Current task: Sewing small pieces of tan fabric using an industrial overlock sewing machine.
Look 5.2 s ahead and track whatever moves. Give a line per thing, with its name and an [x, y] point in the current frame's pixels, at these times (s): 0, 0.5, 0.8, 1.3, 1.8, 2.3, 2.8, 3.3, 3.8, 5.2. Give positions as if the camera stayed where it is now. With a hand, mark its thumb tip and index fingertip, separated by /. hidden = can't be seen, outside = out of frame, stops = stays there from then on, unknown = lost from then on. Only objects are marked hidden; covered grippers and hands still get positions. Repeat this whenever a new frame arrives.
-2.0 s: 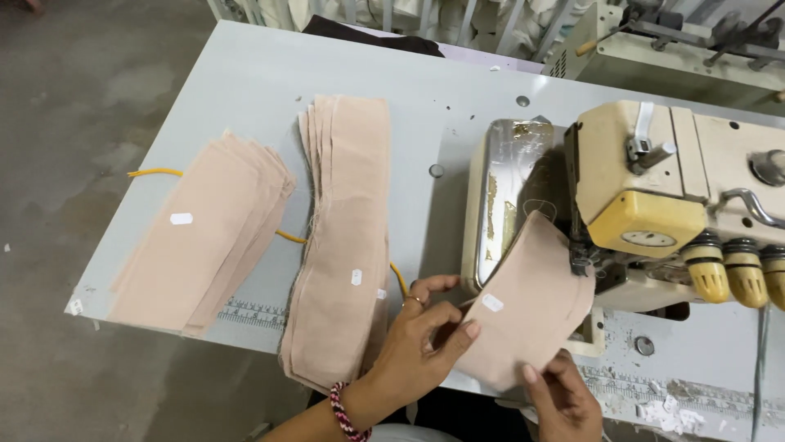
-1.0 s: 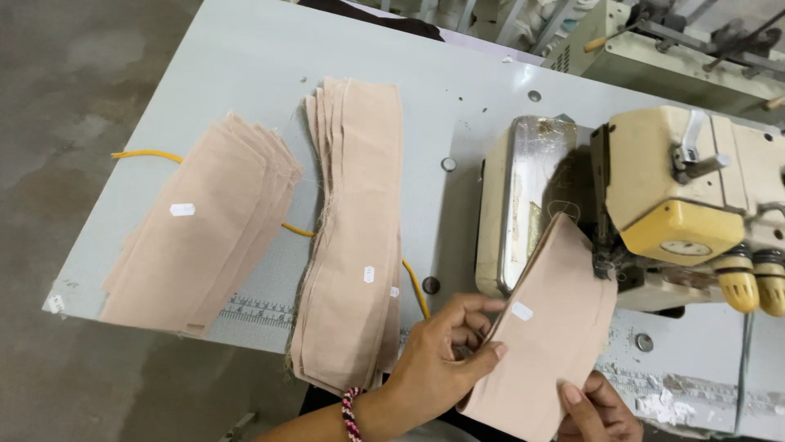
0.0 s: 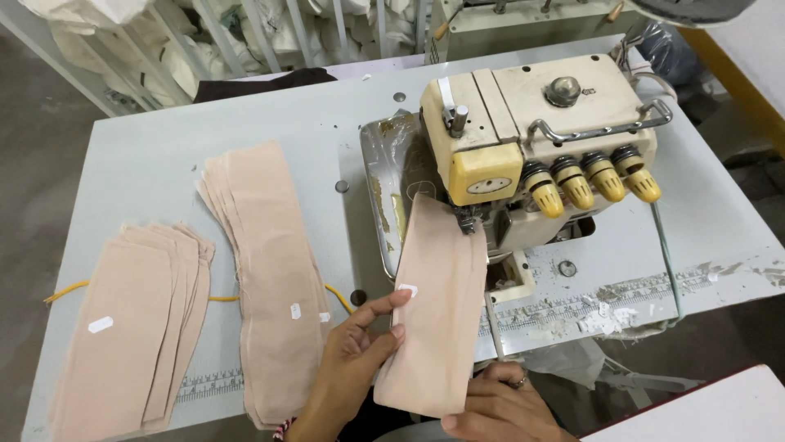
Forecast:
layered tan fabric piece with white sticker: [438, 307] [445, 309] [444, 305] [450, 298] [451, 293] [451, 292] [449, 267] [451, 262] [450, 283] [453, 280]
left hand: [400, 335]/[406, 298] [407, 341]/[412, 301] [405, 323]/[419, 282] [438, 313]/[459, 271] [438, 307]/[459, 267] [442, 299]/[454, 262] [443, 295]/[446, 268] [443, 296]/[452, 264] [439, 299]/[446, 264] [446, 301]/[449, 268]
right hand: [453, 431]/[444, 414] [443, 385]/[440, 393] [434, 399]/[431, 392] [440, 393]/[445, 391] [444, 388]/[451, 390] [457, 388]/[459, 382] [481, 310]/[486, 287] [467, 313]/[475, 296] [453, 348]/[449, 315] [476, 358]/[474, 341]

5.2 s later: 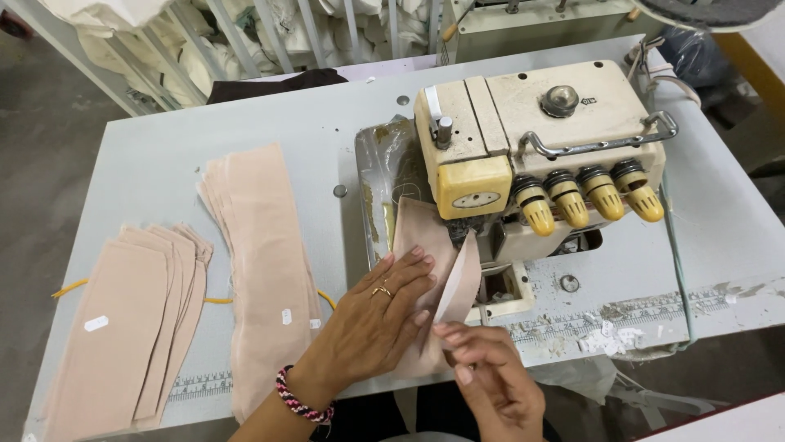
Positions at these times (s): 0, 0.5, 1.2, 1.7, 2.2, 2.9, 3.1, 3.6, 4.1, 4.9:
layered tan fabric piece with white sticker: [437, 292] [442, 297] [444, 287] [442, 294] [439, 284] [443, 270] [442, 267] [439, 255] [434, 235] [432, 231]
left hand: [427, 314]/[433, 280] [427, 311]/[438, 278] [422, 314]/[445, 278] [414, 315]/[439, 278] [416, 306]/[435, 265] [438, 286]/[439, 242] [438, 281]/[438, 239] [434, 266]/[433, 222] [431, 244]/[431, 204] [434, 326]/[448, 310]
right hand: [458, 373]/[456, 357] [471, 322]/[474, 291] [464, 375]/[480, 324] [452, 398]/[452, 389] [459, 383]/[456, 378] [483, 359]/[474, 349] [484, 354]/[475, 343] [481, 335]/[470, 324] [481, 314]/[468, 305] [472, 336]/[470, 288]

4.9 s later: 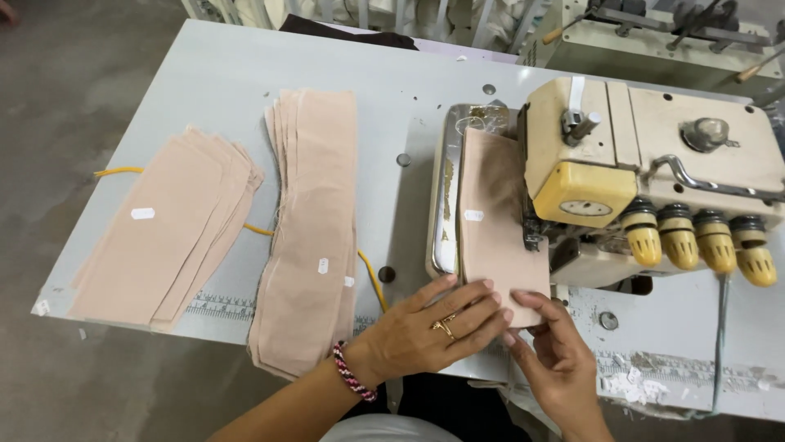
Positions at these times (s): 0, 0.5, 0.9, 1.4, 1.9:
layered tan fabric piece with white sticker: [503, 230] [506, 235] [504, 235] [504, 221] [506, 204]
left hand: [483, 325]/[510, 313] [481, 330]/[505, 318] [483, 333]/[502, 317] [485, 320]/[504, 302] [488, 299]/[508, 276]
right hand: [507, 345]/[520, 298] [534, 324]/[533, 317] [530, 326]/[528, 313] [538, 313]/[531, 301] [542, 290]/[535, 275]

